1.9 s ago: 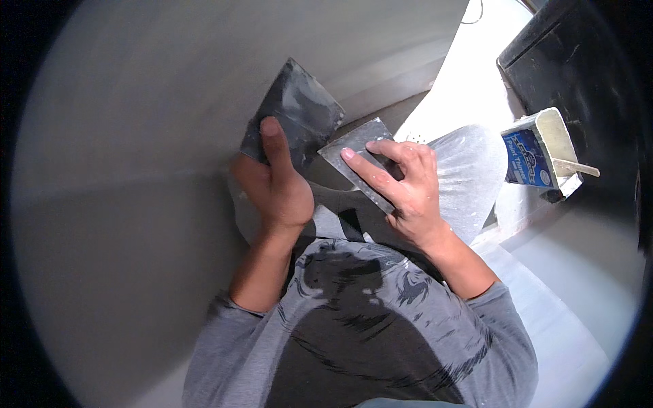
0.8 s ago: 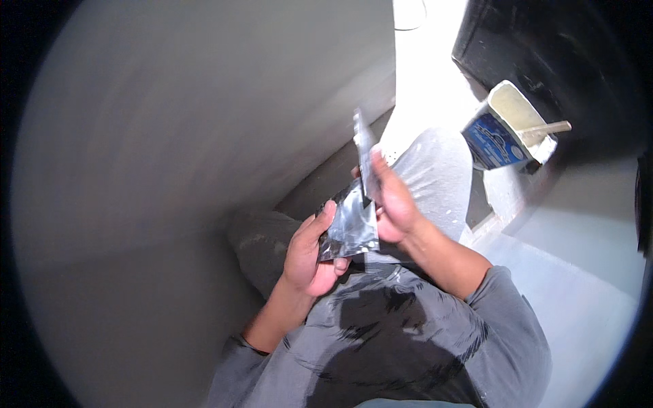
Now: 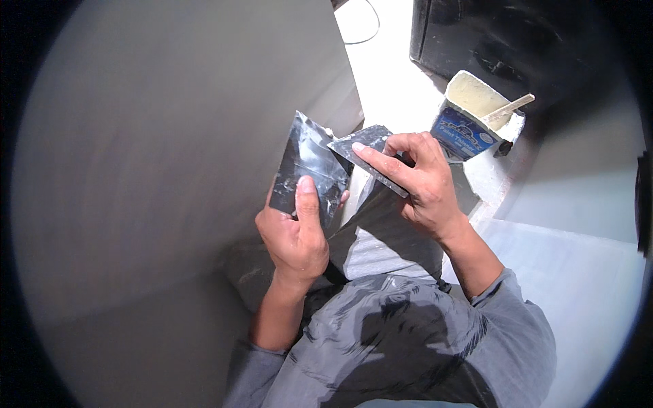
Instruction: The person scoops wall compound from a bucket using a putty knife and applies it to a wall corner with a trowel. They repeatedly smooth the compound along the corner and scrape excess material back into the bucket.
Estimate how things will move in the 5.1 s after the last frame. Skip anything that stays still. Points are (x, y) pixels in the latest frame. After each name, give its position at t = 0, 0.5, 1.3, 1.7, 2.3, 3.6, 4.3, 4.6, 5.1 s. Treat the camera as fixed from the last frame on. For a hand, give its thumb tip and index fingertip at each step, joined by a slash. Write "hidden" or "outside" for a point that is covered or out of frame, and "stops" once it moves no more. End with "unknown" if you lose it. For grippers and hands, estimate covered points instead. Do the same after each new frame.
rectangular metal putty blade: (310, 169) (321, 198) (310, 208) (331, 192) (316, 181) (420, 92) (465, 75) (442, 64) (423, 58)
rectangular metal putty blade: (374, 158) (467, 125) (451, 159) (405, 140) (552, 97) (564, 154) (590, 183) (582, 188) (577, 195)
long wooden stir stick: (505, 110) (505, 110) (505, 110) (505, 110) (505, 110) (531, 106) (551, 105) (540, 94) (528, 90)
left hand: (306, 178)/(324, 173) (309, 201)/(322, 199) (295, 213)/(305, 206) (302, 189)/(325, 183) (292, 176)/(308, 167) (411, 82)/(421, 85) (447, 53)/(469, 70) (415, 41)/(447, 58) (396, 41)/(423, 49)
right hand: (393, 178)/(363, 148) (480, 122)/(475, 118) (461, 154)/(461, 149) (421, 117)/(392, 126) (559, 111)/(564, 87) (567, 103)/(556, 103) (611, 136)/(597, 125) (599, 139)/(589, 127) (584, 159)/(584, 141)

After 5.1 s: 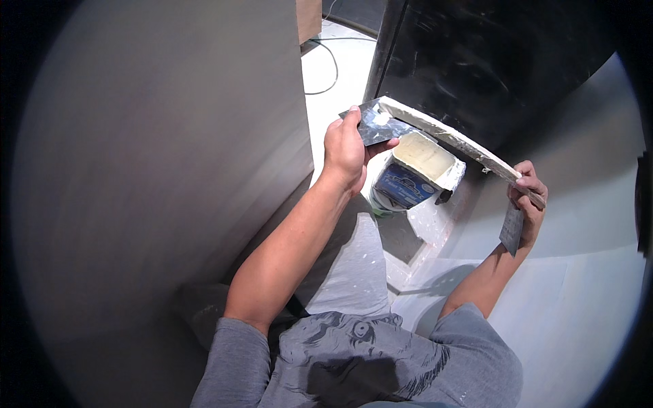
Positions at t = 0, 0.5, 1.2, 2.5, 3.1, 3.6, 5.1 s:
rectangular metal putty blade: (375, 121) (347, 124) (303, 167) (209, 251) (231, 244) (230, 251) (174, 298)
rectangular metal putty blade: (512, 226) (511, 232) (513, 218) (288, 222) (248, 252) (264, 223) (316, 144)
long wooden stir stick: (466, 146) (457, 154) (490, 155) (445, 171) stops
left hand: (355, 106)/(377, 112) (330, 114)/(352, 118) (277, 163)/(298, 160) (216, 271)/(214, 253) (229, 267)/(223, 250) (225, 264)/(221, 248) (183, 302)/(180, 292)
right hand: (517, 196)/(518, 181) (512, 203)/(512, 194) (524, 160)/(521, 155) (279, 206)/(277, 204) (253, 242)/(248, 247) (270, 217)/(264, 220) (315, 157)/(318, 141)

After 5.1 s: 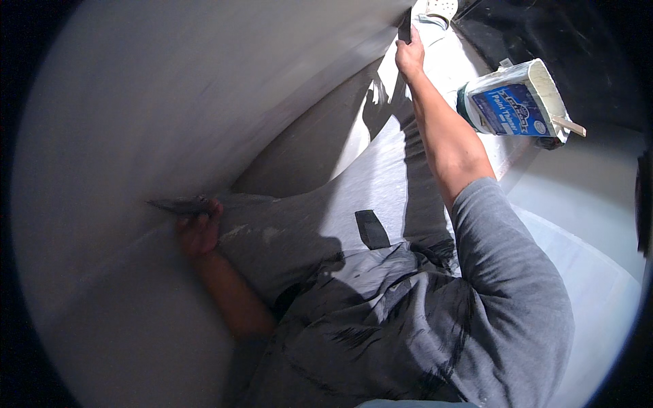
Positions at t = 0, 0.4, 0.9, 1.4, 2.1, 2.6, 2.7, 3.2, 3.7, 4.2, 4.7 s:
rectangular metal putty blade: (186, 206) (187, 200) (192, 194) (221, 178) (295, 147) (297, 149) (287, 150) (215, 207) (217, 200) (218, 197) (221, 193)
rectangular metal putty blade: (405, 28) (358, 56) (273, 122) (289, 141) (353, 130) (367, 102) (382, 76) (406, 44) (403, 37) (367, 55) (256, 141)
left hand: (198, 211)/(194, 198) (203, 213)/(195, 195) (205, 214)/(198, 192) (230, 207)/(217, 182) (292, 154)/(299, 125) (284, 163)/(300, 136) (281, 160)/(290, 136) (217, 218)/(208, 194) (219, 214)/(212, 189) (218, 212)/(208, 186) (220, 206)/(216, 181)
right hand: (401, 41)/(407, 25) (353, 74)/(364, 49) (264, 146)/(275, 115) (292, 155)/(292, 128) (366, 119)/(363, 126) (381, 96)/(373, 101) (385, 79)/(379, 82) (410, 57)/(412, 43) (404, 49)/(407, 34) (363, 73)/(367, 55) (254, 157)/(259, 135)

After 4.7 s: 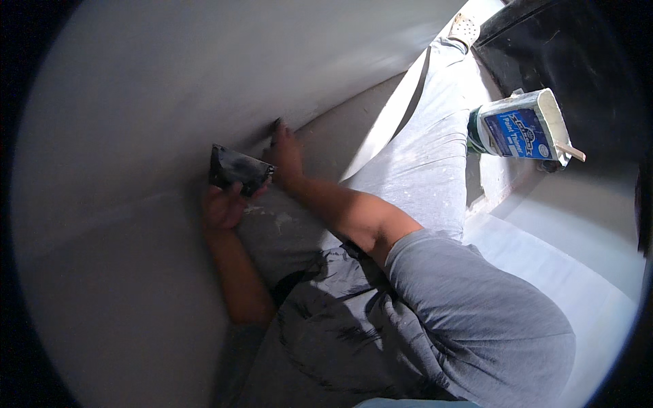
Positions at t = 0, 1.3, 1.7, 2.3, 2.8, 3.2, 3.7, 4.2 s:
rectangular metal putty blade: (240, 171) (239, 168) (315, 138) (411, 99) (472, 109) (497, 93) (526, 88) (495, 135)
rectangular metal putty blade: (276, 132) (426, 49) (469, 91) (511, 85) (540, 166) (544, 124) (546, 135) (555, 145)
left hand: (237, 184)/(236, 160) (238, 185)/(238, 163) (295, 132)/(306, 115) (408, 114)/(381, 49) (448, 124)/(490, 105) (491, 98)/(491, 83) (527, 112)/(520, 68) (498, 147)/(494, 123)
right hand: (271, 146)/(279, 126) (424, 58)/(424, 55) (480, 99)/(481, 85) (521, 97)/(519, 62) (551, 146)/(530, 116) (536, 135)/(560, 115) (540, 140)/(552, 126) (568, 144)/(571, 140)

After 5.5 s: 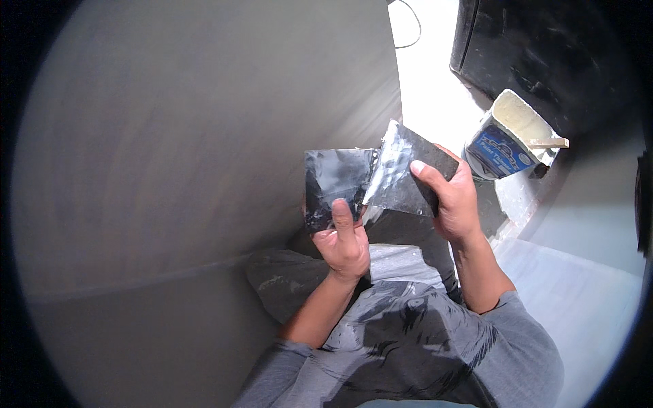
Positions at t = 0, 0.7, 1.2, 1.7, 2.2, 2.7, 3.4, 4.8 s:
rectangular metal putty blade: (338, 188) (399, 176) (406, 161) (408, 168) (412, 173) (403, 165) (437, 149) (431, 165)
rectangular metal putty blade: (408, 171) (449, 173) (461, 159) (467, 157) (463, 168) (460, 170) (486, 165) (462, 169)
left hand: (341, 203)/(333, 180) (412, 185)/(409, 156) (411, 177)/(391, 139) (423, 180)/(415, 154) (426, 185)/(427, 167) (420, 181)/(420, 164) (442, 164)/(450, 160) (449, 184)/(447, 178)
right hand: (418, 163)/(412, 155) (442, 168)/(441, 159) (466, 148)/(462, 137) (465, 153)/(467, 137) (457, 166)/(455, 153) (454, 165)/(452, 156) (484, 158)/(482, 140) (459, 170)/(452, 146)

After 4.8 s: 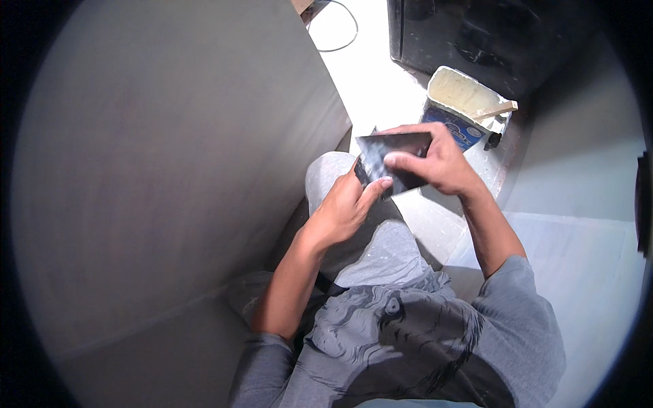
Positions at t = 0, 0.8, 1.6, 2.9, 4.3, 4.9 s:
rectangular metal putty blade: (365, 163) (367, 141) (358, 132) (366, 136) (366, 128) (346, 123)
rectangular metal putty blade: (395, 161) (387, 168) (433, 140) (407, 116) (414, 116) (407, 121)
left hand: (386, 179)/(386, 172) (355, 157)/(375, 161) (343, 122)/(356, 122) (361, 127)/(363, 117) (347, 120)/(362, 131) (339, 124)/(350, 139)
right hand: (391, 163)/(381, 140) (386, 173)/(371, 152) (434, 141)/(424, 123) (396, 127)/(398, 120) (417, 132)/(405, 104) (408, 140)/(399, 113)

